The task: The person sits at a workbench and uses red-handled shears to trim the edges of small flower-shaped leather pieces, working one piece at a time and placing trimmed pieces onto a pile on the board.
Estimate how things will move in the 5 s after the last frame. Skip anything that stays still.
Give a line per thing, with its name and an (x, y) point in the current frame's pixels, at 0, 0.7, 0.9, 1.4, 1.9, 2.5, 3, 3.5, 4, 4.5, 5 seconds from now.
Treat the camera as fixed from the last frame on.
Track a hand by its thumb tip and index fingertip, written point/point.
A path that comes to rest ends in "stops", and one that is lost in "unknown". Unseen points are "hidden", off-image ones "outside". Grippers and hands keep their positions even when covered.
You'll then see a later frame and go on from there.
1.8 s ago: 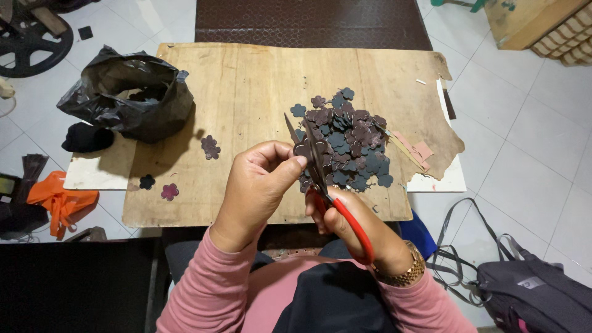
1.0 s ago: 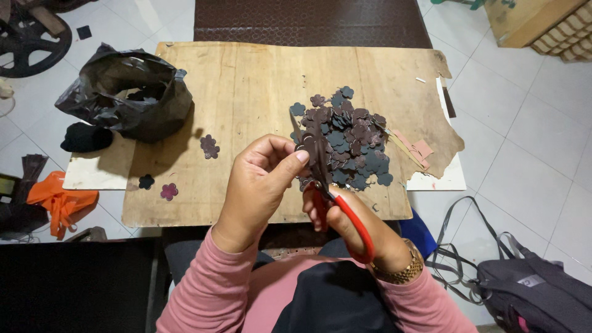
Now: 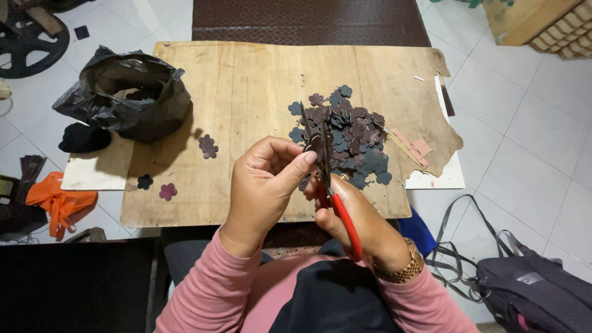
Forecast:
dark brown leather flower piece: (314, 148) (314, 153) (313, 151) (316, 160) (322, 164) (323, 167) (329, 175) (314, 166) (318, 170) (318, 169) (312, 170)
left hand: (308, 157)/(303, 156) (309, 163)/(301, 159) (307, 159)/(299, 152) (314, 170)/(307, 162) (319, 172)/(313, 173) (318, 170)/(319, 164) (322, 179)/(318, 176) (307, 166)/(310, 160) (312, 170)/(313, 168) (312, 169)/(313, 166) (307, 168)/(308, 163)
right hand: (319, 216)/(308, 192) (325, 217)/(308, 196) (323, 220)/(311, 199) (341, 219)/(307, 198) (342, 221)/(309, 194) (336, 221)/(312, 198) (340, 218)/(317, 201) (329, 220)/(306, 193) (329, 223)/(305, 195) (328, 220)/(307, 204) (328, 221)/(310, 209)

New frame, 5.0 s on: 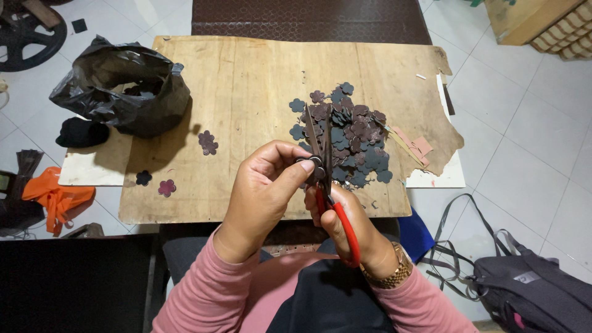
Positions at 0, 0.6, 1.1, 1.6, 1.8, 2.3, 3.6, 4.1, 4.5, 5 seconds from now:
dark brown leather flower piece: (313, 167) (305, 164) (300, 158) (298, 151) (298, 152) (296, 152) (291, 145) (304, 149) stops
left hand: (308, 166)/(309, 161) (303, 161)/(304, 157) (301, 155)/(303, 152) (300, 158)/(294, 145) (301, 159)/(294, 148) (298, 158)/(293, 151) (294, 151)/(294, 142) (307, 158)/(299, 144) (309, 161)/(301, 144) (311, 162)/(302, 144)
right hand: (329, 219)/(310, 207) (328, 219)/(316, 214) (326, 213)/(314, 210) (326, 212)/(317, 212) (326, 211)/(317, 211) (325, 211)/(317, 212) (320, 210)/(310, 208) (323, 216)/(305, 197) (328, 215)/(305, 197) (325, 211)/(306, 198)

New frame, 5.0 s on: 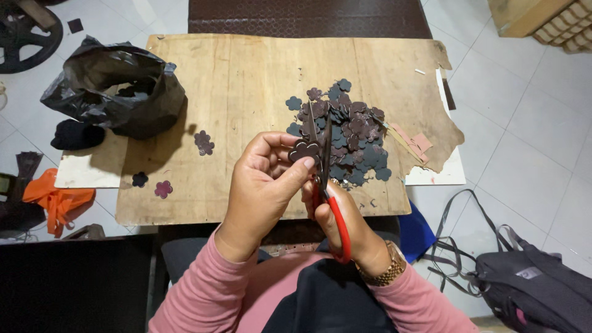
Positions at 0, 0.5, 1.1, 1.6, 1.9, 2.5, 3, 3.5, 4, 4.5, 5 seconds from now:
red-handled shears: (324, 187) (319, 188) (319, 188) (318, 188) (317, 189) (319, 186) (316, 192) (317, 197) (318, 196) (318, 197) (321, 194)
dark brown leather flower piece: (304, 152) (301, 149) (301, 147) (299, 149) (298, 151) (301, 148) (293, 144) (297, 158) (296, 160) (298, 163) (299, 154)
left hand: (308, 162)/(298, 143) (302, 158)/(299, 144) (300, 157)/(290, 131) (297, 162)/(281, 130) (297, 163)/(281, 131) (300, 159)/(297, 151) (288, 155)/(291, 159) (291, 167)/(292, 168) (292, 169)/(292, 171) (295, 171)/(295, 173) (291, 159)/(286, 155)
right hand: (321, 211)/(304, 197) (319, 216)/(305, 208) (320, 215)/(307, 208) (321, 221)/(304, 207) (321, 221)/(307, 208) (320, 213)/(308, 210) (324, 218)/(301, 211) (323, 225)/(312, 217) (327, 223)/(319, 222) (323, 223)/(315, 220) (330, 224)/(302, 210)

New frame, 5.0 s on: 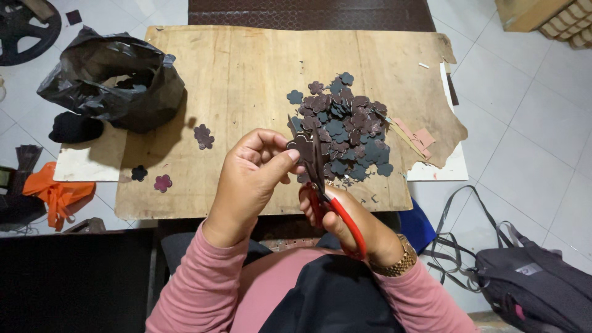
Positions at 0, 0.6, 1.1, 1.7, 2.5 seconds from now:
left hand: (292, 153)/(287, 150) (304, 157)/(296, 155) stops
right hand: (331, 219)/(303, 205) (321, 215)/(305, 189) (325, 217)/(306, 200) (324, 219)/(304, 190) (327, 216)/(301, 188)

